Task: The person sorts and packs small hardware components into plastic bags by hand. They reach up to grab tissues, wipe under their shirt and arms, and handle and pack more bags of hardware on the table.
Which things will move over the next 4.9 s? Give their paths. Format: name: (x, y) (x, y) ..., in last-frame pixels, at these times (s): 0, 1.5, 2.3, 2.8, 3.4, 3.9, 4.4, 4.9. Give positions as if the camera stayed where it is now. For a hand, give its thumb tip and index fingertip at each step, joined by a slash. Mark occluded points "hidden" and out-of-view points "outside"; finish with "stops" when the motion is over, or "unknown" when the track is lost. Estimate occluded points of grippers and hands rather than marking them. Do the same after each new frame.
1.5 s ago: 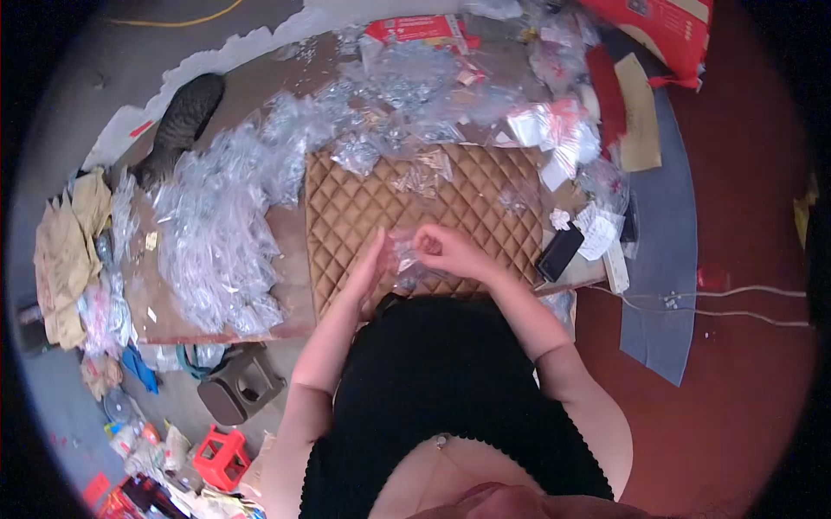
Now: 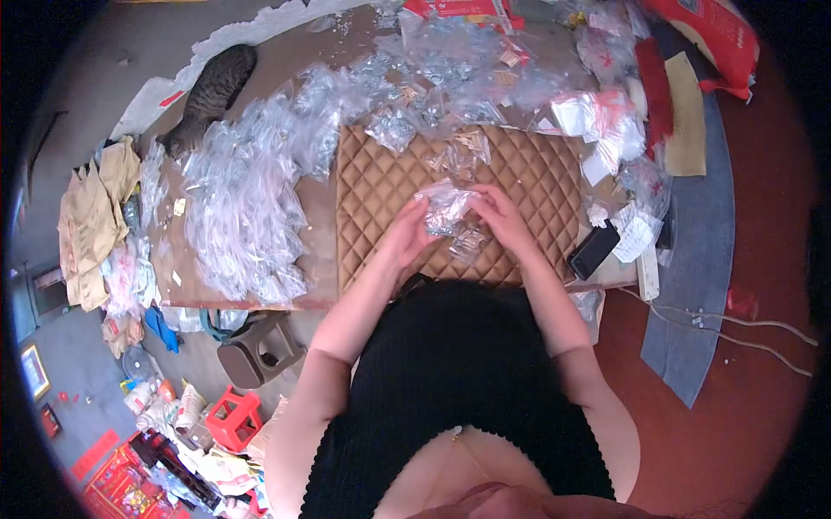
small clear bag of screws: (444, 209) (419, 220) stops
small zip packet with white insert: hidden hidden hidden hidden (627, 102) (575, 189) stops
left hand: (424, 198)/(441, 188) (418, 214)/(424, 212) stops
right hand: (472, 201)/(469, 194) (614, 159)/(628, 139) (554, 130)/(560, 117) (562, 152)/(559, 123) (621, 123)/(627, 122) (579, 174)/(578, 178) (560, 173)/(556, 176) (572, 166)/(577, 148)

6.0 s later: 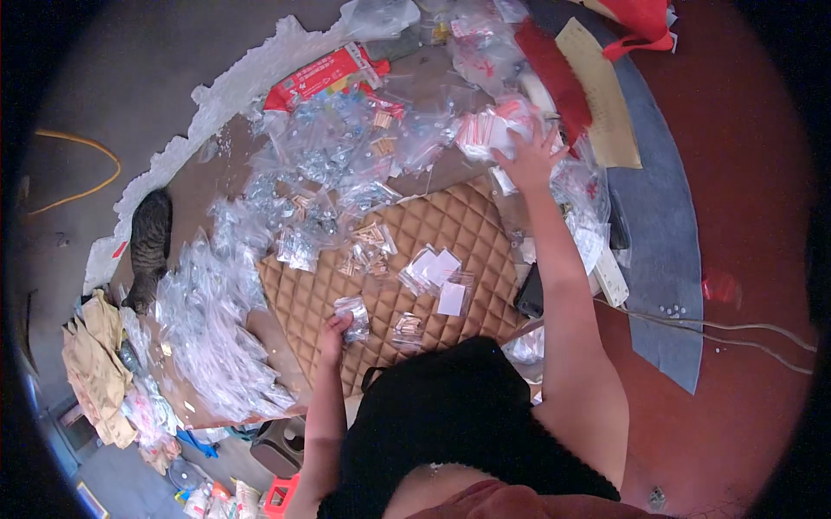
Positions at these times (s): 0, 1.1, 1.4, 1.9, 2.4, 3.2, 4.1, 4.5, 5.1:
small clear bag of screws: (352, 318) (353, 318) (351, 319) (352, 319) (348, 327) (334, 368) (335, 363) (351, 359) (452, 345)
bunch of white packets with red zip strips: (501, 132) (526, 120) (483, 185) (451, 241) stops
small zip packet with white insert: (452, 297) (452, 297) (452, 297) (452, 297) (452, 297) (408, 369) (338, 412) (338, 401) (423, 379)
left hand: (349, 315)/(352, 315) (349, 315)/(354, 316) (349, 316)/(354, 315) (350, 316)/(354, 315) (337, 327)/(343, 315) (315, 372)/(335, 356) (318, 360)/(335, 346) (325, 371)/(340, 359) (280, 411)/(274, 407)
right hand: (502, 154)/(514, 130) (541, 129)/(550, 114) (502, 197)/(504, 179) (513, 176)/(529, 163) (491, 243)/(493, 232) (434, 316)/(436, 304) (381, 368)/(380, 351) (381, 362)/(382, 337) (454, 353)/(451, 331)

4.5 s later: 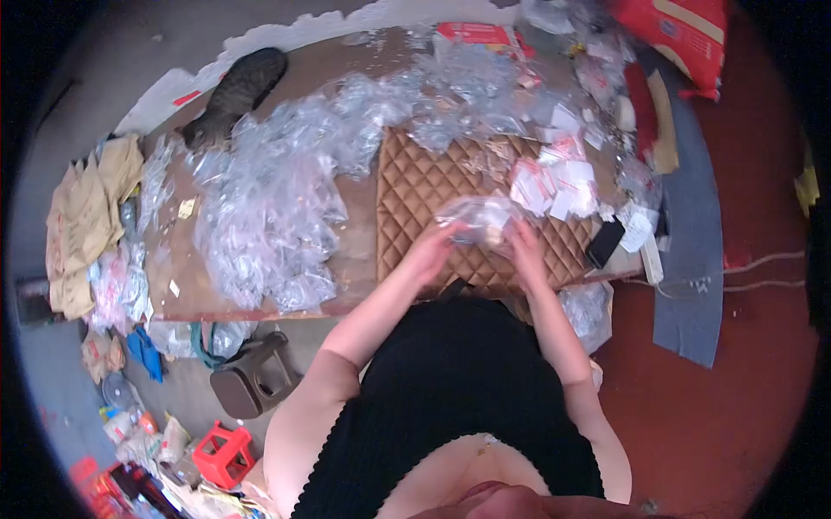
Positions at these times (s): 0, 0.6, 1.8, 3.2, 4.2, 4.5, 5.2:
small clear bag of screws: (478, 221) (549, 252) (488, 232) hidden hidden hidden hidden
clear zip bag of hardware: hidden hidden (450, 232) hidden (470, 244) (451, 248) (460, 241)
small zip packet with white insert: (493, 223) (547, 252) (491, 231) hidden hidden hidden hidden
left hand: (451, 221)/(467, 217) (330, 286)/(326, 279) (439, 251)/(446, 239) (447, 261)/(444, 252) (460, 252)/(457, 246) (434, 242)/(430, 235) (444, 235)/(443, 235)
right hand: (506, 231)/(507, 214) (552, 257)/(549, 242) (498, 226)/(495, 219) (461, 262)/(449, 250) (471, 246)/(478, 234) (475, 250)/(482, 241) (569, 232)/(579, 215)

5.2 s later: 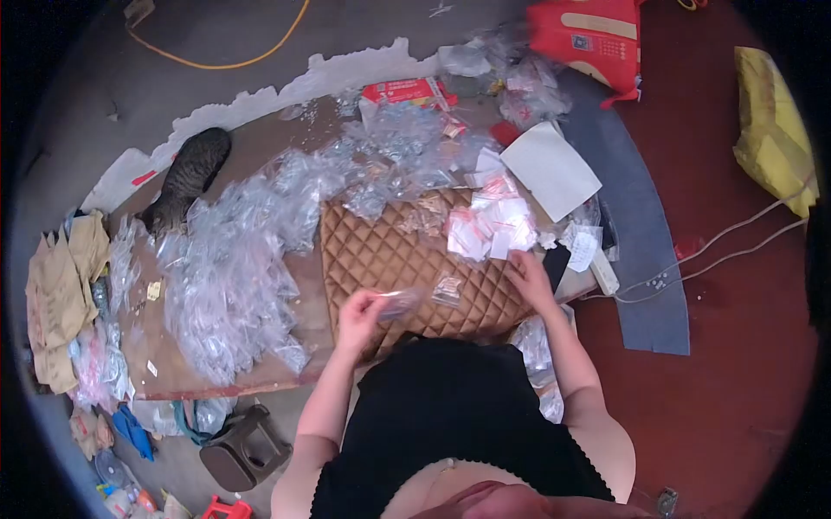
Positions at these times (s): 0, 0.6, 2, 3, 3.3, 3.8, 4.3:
tan and white cardboard sheet: (551, 170) (546, 167) (600, 160) (567, 159) stops
small bag of wooden dowels: (448, 291) (448, 291) (448, 291) (448, 291) (448, 291) (463, 232) hidden
clear zip bag of hardware: (400, 302) (371, 283) stops
left hand: (384, 300)/(383, 299) (350, 309)/(333, 296) (377, 309)/(369, 296) (372, 314)/(368, 306) (380, 290)/(380, 283) (366, 217)/(368, 203) (360, 209)/(367, 198)
right hand: (508, 271)/(515, 252) (565, 188)/(577, 191) (612, 187)/(615, 191) (589, 201)/(604, 186) (473, 273)/(473, 262) (469, 236)/(469, 215) (463, 170)/(467, 161)

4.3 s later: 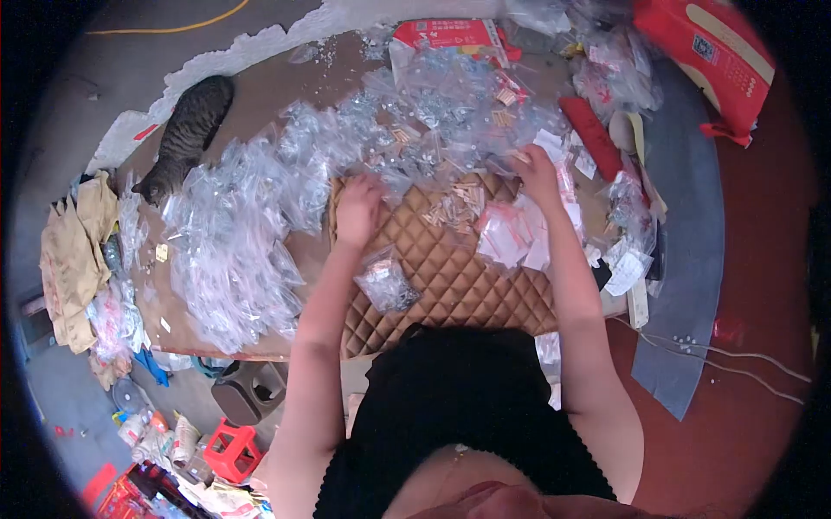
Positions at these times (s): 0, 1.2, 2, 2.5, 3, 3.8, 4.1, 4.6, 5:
small bag of wooden dowels: hidden (491, 304) (477, 334) (504, 333) (525, 335) hidden hidden hidden hidden
clear zip bag of hardware: hidden hidden hidden (326, 289) (435, 318) (441, 324) (439, 326) (443, 317) (444, 313)
left hand: (375, 199)/(385, 186) (431, 332)/(434, 325) (301, 184)/(305, 176) (304, 295)/(307, 291) (422, 323)/(410, 315) (427, 359)/(442, 355) (424, 358)/(440, 354) (412, 346)/(428, 341) (431, 348)/(435, 333)
right hand: (514, 161)/(521, 149) (494, 314)/(503, 299) (477, 337)/(478, 323) (508, 336)/(512, 322) (532, 342)/(536, 330) (452, 339)/(445, 324) (457, 374)/(444, 355) (469, 350)/(467, 341) (463, 341)/(460, 336)

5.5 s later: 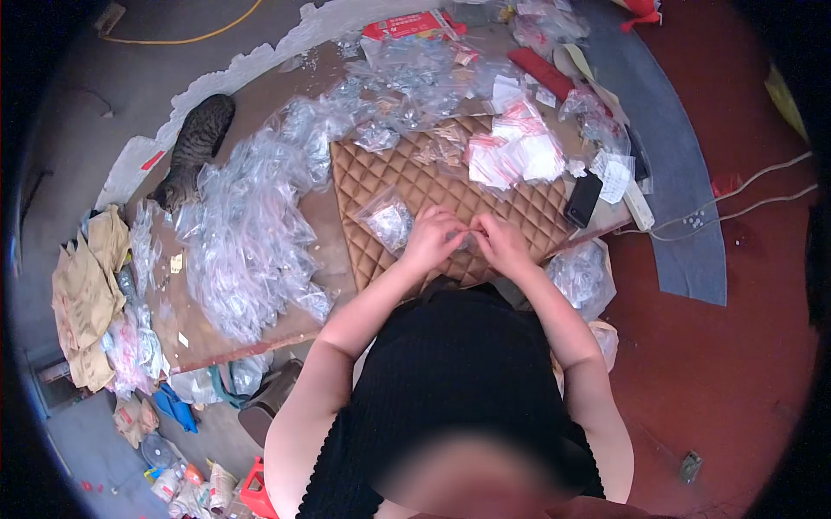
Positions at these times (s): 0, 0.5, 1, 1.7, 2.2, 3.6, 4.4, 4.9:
clear zip bag of hardware: (464, 239) (447, 227) (435, 225) stops
small clear bag of screws: hidden hidden hidden hidden (393, 103) (433, 218) (497, 222) (492, 215)
left hand: (463, 239)/(463, 227) (422, 215)/(419, 205) (383, 109)/(373, 104) (382, 103)/(376, 93) (386, 109)/(374, 98) (427, 219)/(427, 210) (290, 259)/(289, 255) (410, 245)/(409, 235)
right hand: (476, 231)/(478, 226) (478, 232)/(482, 225) (506, 235)/(503, 226) (471, 113)/(470, 106) (506, 106)/(505, 101) (487, 207)/(489, 203) (498, 217)/(493, 205) (495, 203)/(491, 188)

